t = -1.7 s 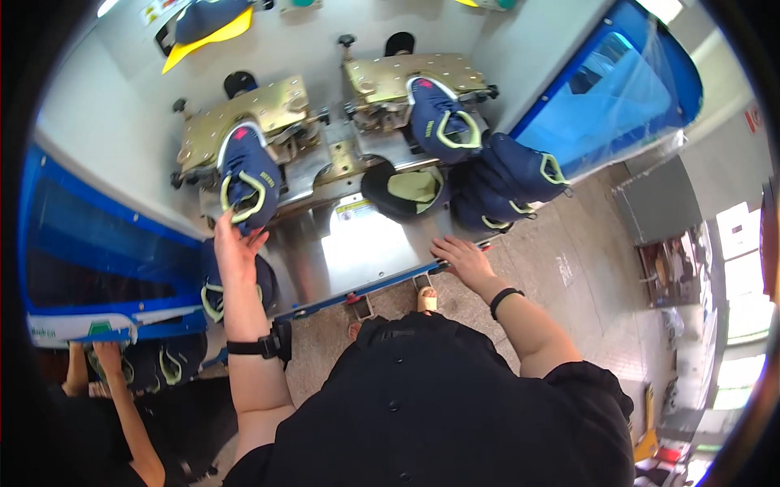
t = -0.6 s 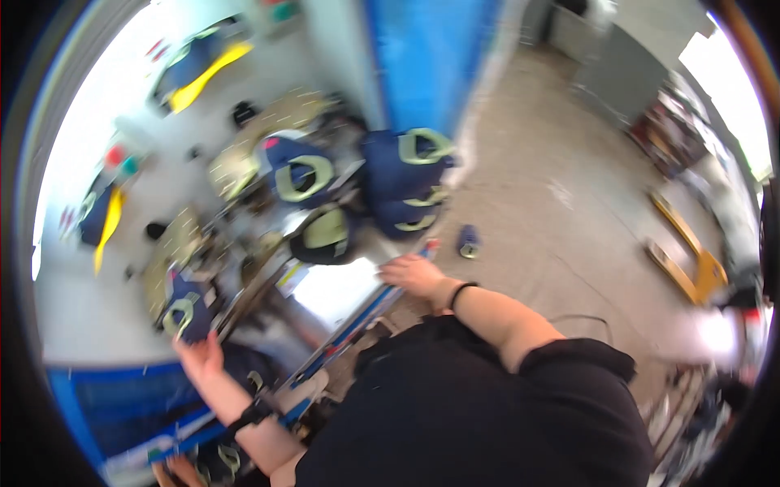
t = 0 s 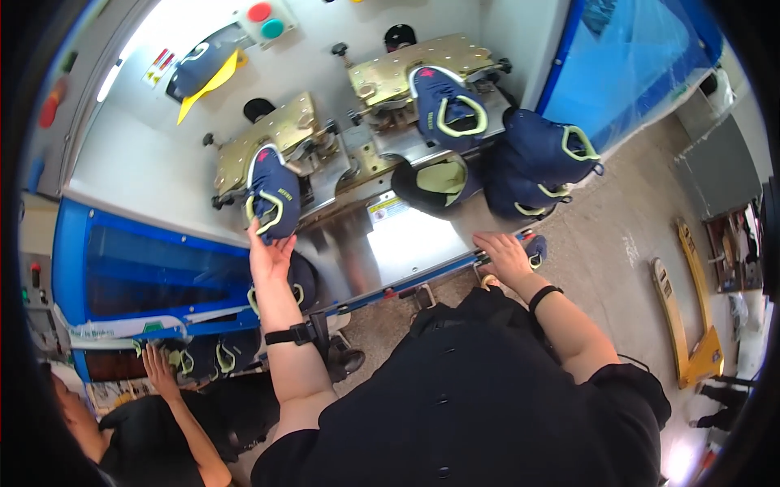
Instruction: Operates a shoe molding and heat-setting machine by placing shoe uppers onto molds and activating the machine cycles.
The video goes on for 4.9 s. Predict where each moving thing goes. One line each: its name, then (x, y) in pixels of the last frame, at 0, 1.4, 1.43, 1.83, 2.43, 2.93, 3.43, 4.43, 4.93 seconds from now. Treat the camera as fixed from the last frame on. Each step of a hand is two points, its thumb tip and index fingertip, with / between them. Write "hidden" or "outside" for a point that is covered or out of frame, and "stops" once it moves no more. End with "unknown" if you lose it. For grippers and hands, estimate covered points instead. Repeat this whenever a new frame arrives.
navy shoe upper with green lining: (273, 192) (289, 193) (288, 193) (283, 190) (428, 168) (553, 142) (560, 140) stops
navy shoe upper with green lining: (205, 63) (205, 63) (205, 63) (205, 63) (205, 63) (205, 63) (205, 63) (284, 200) (278, 183)
left hand: (253, 218)/(271, 217) (278, 224)/(288, 221) (278, 225)/(288, 221) (263, 224)/(273, 218) (431, 250)/(408, 196) (483, 249)/(479, 207) (384, 226)/(379, 214) (286, 242)/(300, 228) (273, 223)/(288, 215)
right hand: (485, 270)/(478, 238) (396, 297)/(370, 271) (396, 297)/(371, 272) (394, 298)/(373, 273) (438, 253)/(440, 235) (602, 152)/(602, 140) (383, 122)/(359, 101) (301, 259)/(296, 245) (266, 231)/(255, 200)

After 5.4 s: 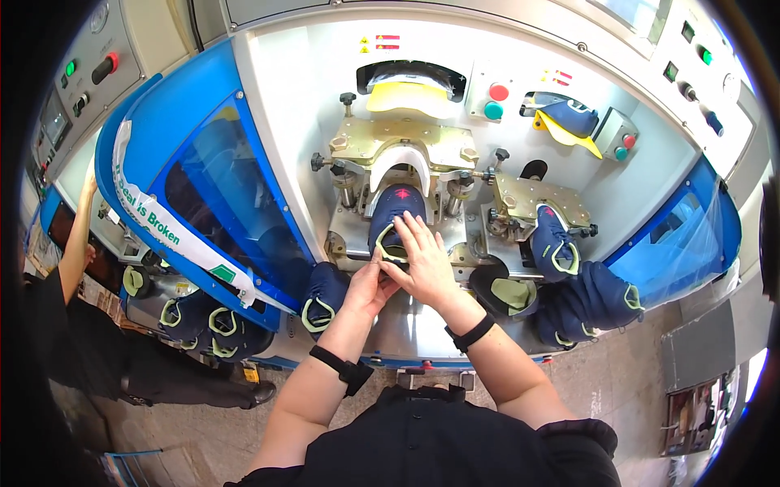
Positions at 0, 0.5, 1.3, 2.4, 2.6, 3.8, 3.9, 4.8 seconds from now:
navy shoe upper with green lining: (397, 222) (396, 226) (395, 227) (396, 229) (396, 228) (395, 219) (395, 219) (407, 192)
navy shoe upper with green lining: (505, 291) (505, 291) (505, 291) (505, 291) (505, 291) (483, 280) (475, 271) (481, 303)
left hand: (375, 248)/(390, 253) (372, 246)/(387, 254) (371, 245)/(385, 252) (373, 244)/(387, 255) (375, 245)/(388, 254) (381, 277)/(409, 280) (419, 304)/(441, 294) (427, 202)/(410, 180)
right hand: (390, 258)/(401, 225) (426, 387)/(420, 382) (484, 150)/(492, 148) (427, 374)/(430, 339) (428, 374)/(430, 338) (522, 308)/(505, 302) (520, 300)/(497, 290) (492, 349)/(495, 340)

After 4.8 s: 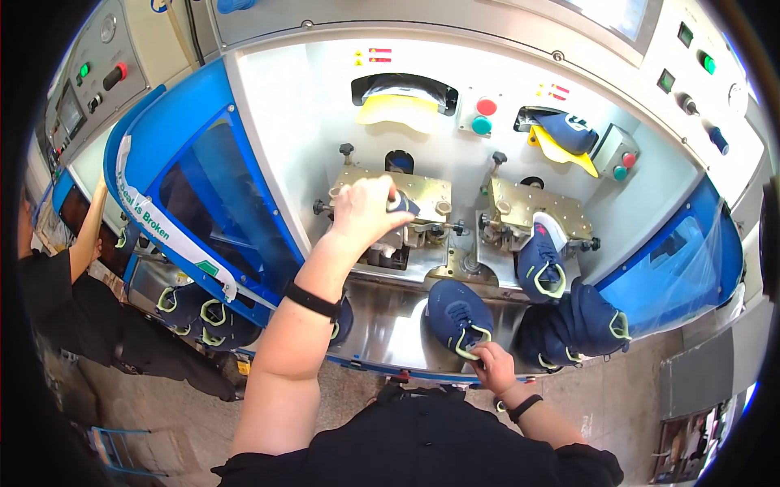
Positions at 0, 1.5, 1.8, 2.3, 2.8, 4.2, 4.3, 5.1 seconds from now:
navy shoe upper with green lining: (392, 203) (380, 230) (382, 226) (381, 234) stops
left hand: (407, 215)/(392, 192) (389, 272)/(386, 258) (387, 277)/(384, 264) (385, 280)/(382, 267) stops
right hand: (470, 364)/(473, 356) (400, 375)/(394, 354) (401, 379)/(396, 356) (406, 307)/(403, 289) (376, 256)/(376, 237) (373, 248)/(374, 232) (373, 248)/(374, 233) (377, 261)/(378, 238)

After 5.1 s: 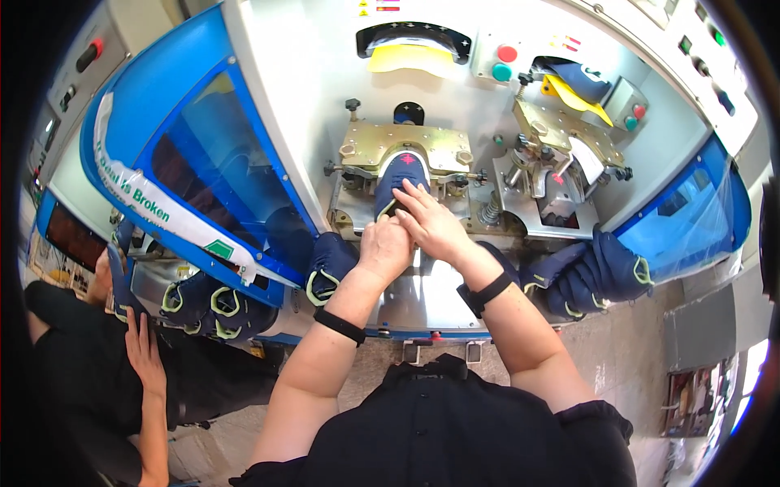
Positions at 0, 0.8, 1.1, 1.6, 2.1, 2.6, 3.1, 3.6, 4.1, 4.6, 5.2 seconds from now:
navy shoe upper with green lining: (500, 262) (477, 193) (426, 49) stops
navy shoe upper with green lining: (552, 267) (552, 267) (552, 267) (552, 267) (552, 267) (552, 267) (526, 294) (500, 286) (328, 269) (340, 275) (340, 275)
navy shoe upper with green lining: (583, 80) (583, 80) (583, 80) (583, 80) (583, 80) (583, 80) (583, 80) (583, 80) (583, 80) (583, 80) (583, 210)
left hand: (411, 236)/(406, 228) (424, 316)/(419, 282) (419, 335)/(417, 294) stops
right hand: (403, 219)/(400, 194) (504, 265)/(512, 245) (438, 61)/(444, 41) (460, 220)/(470, 200) (470, 120)/(487, 116) (533, 311)/(547, 292) (542, 310)/(531, 308) (519, 322)/(504, 321) (507, 312)/(502, 313) (613, 101)/(621, 90) (586, 253)/(591, 252)

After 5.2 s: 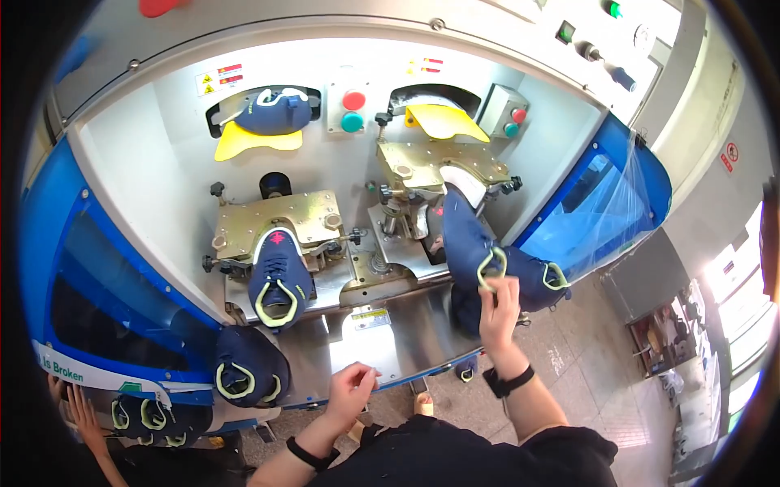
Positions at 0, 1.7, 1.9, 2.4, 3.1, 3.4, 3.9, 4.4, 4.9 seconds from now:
navy shoe upper with green lining: (470, 241) (449, 233) (449, 233) (446, 239) (453, 244) stops
navy shoe upper with green lining: (466, 368) (466, 368) (466, 368) (466, 368) (466, 368) (466, 368) (466, 368) (469, 363) (522, 359)
left hand: (372, 372)/(377, 375) (441, 265)/(449, 275) (441, 265)/(450, 277) (440, 269)/(448, 283) (435, 343)/(431, 326) (406, 343)/(393, 339) (376, 355)/(363, 348) (387, 359)/(370, 351) (403, 366)/(385, 353)
right hand: (483, 284)/(489, 281) (452, 257)/(451, 238) (452, 257)/(450, 239) (450, 262)/(447, 242) (456, 395)/(451, 382) (482, 419)/(479, 418) (458, 392)/(455, 391) (462, 383)/(463, 380) (534, 373)/(527, 372)

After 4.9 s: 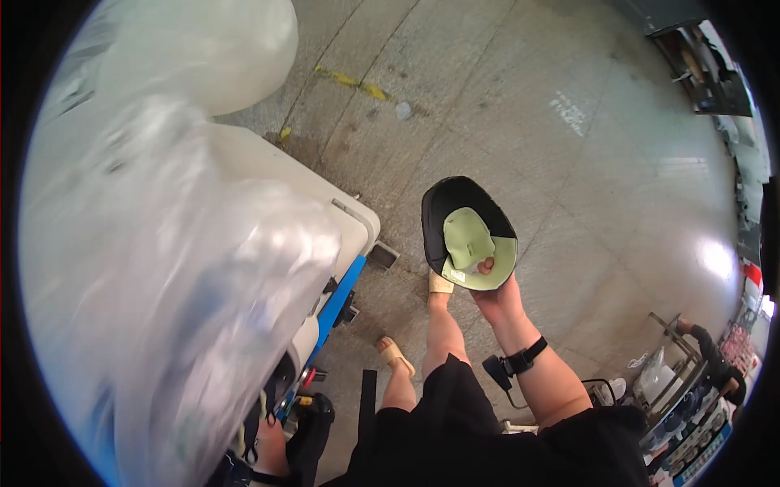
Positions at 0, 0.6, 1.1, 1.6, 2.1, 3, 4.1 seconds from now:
navy shoe upper with green lining: (469, 234) outside outside outside outside outside outside
left hand: (264, 398)/(245, 388) (265, 364)/(229, 349) unknown
right hand: (506, 252)/(488, 261) outside outside outside outside unknown

